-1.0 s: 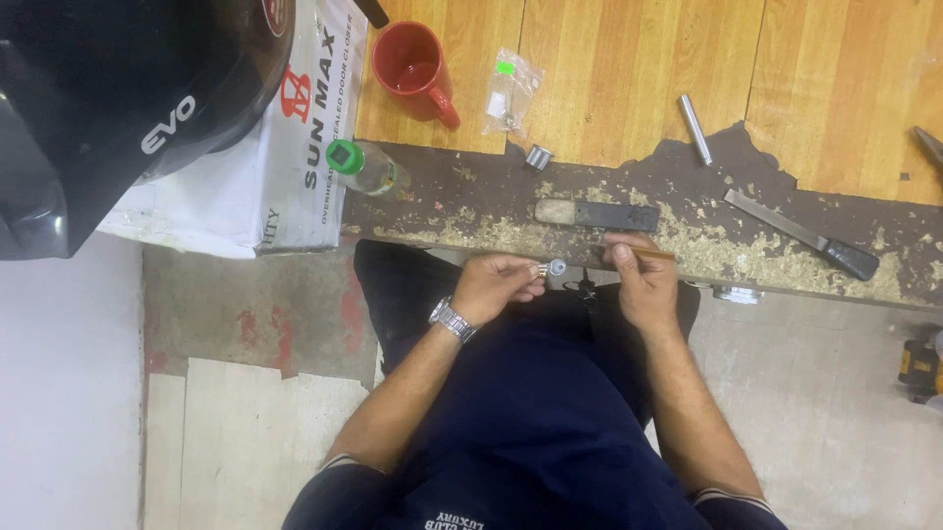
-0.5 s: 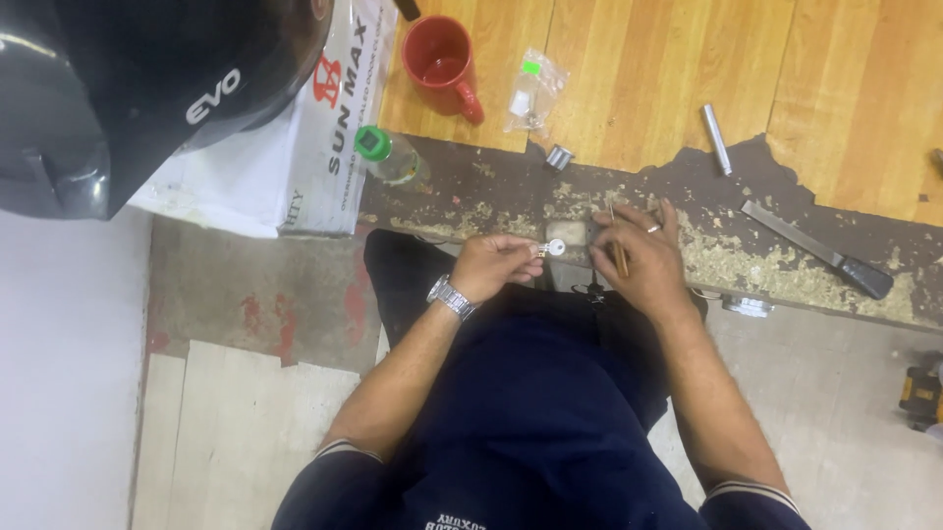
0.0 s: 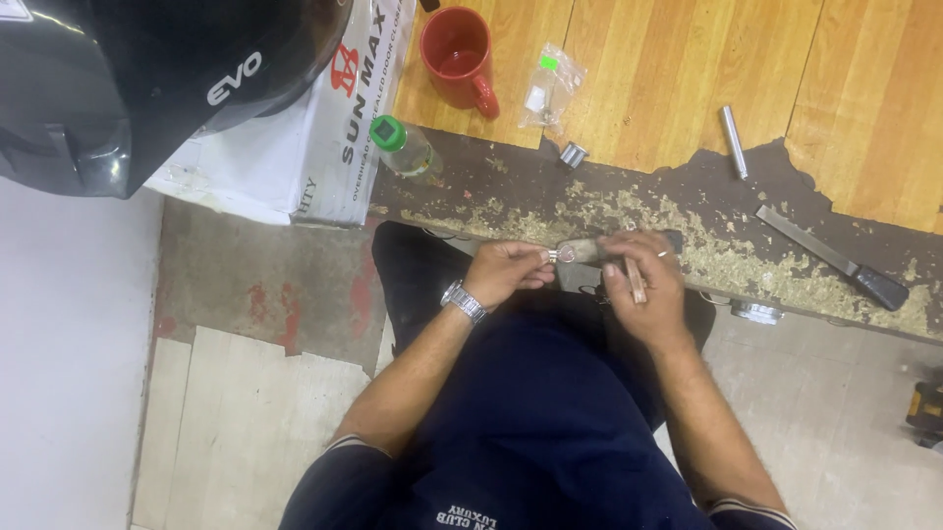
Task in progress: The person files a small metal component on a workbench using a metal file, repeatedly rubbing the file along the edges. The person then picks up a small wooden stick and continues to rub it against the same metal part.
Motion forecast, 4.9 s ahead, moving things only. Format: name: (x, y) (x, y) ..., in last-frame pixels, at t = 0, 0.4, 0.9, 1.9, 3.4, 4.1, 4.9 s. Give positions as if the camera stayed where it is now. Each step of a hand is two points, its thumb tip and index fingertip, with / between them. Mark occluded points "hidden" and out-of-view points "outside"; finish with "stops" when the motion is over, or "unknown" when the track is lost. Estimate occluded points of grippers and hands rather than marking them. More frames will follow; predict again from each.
small wooden stick: (635, 278) (616, 267) (610, 265) (594, 283) (564, 305) (559, 307) (555, 307)
right hand: (607, 263)/(604, 250) (607, 258)/(594, 238) (587, 261)/(582, 253) (568, 270)/(567, 266) (551, 280)/(541, 283) stops

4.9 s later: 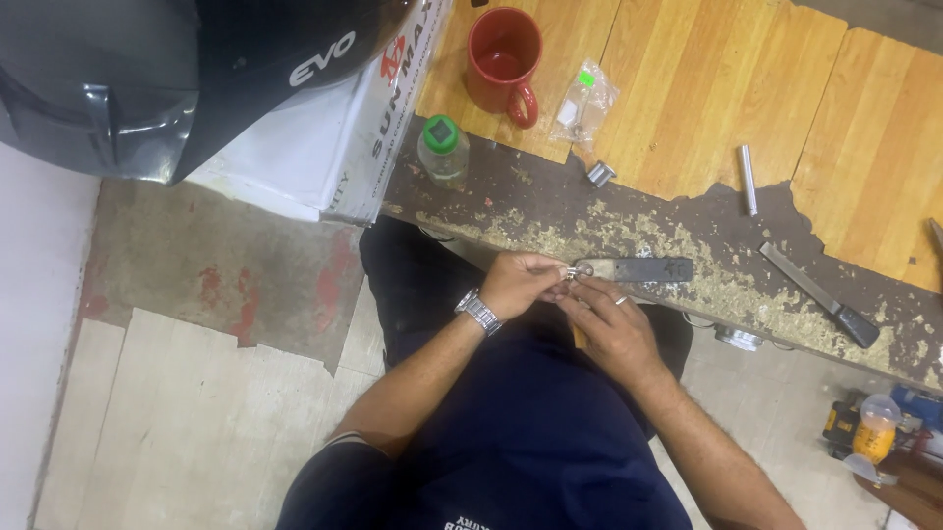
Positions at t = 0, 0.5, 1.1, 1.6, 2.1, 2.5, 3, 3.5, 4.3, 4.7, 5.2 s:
small wooden stick: (578, 328) (581, 325) (586, 327) (585, 329) (584, 329) (583, 329) (587, 331) (585, 330) (585, 331) (604, 332) (628, 334)
right hand: (571, 303)/(558, 301) (572, 301)/(561, 296) (575, 300)/(562, 296) (574, 299)/(562, 296) (574, 301)/(562, 297) (572, 303)/(561, 297) (577, 300)/(566, 299) (574, 300)/(563, 297) (576, 300)/(562, 297) (603, 296)/(594, 295) (604, 303)/(598, 299)

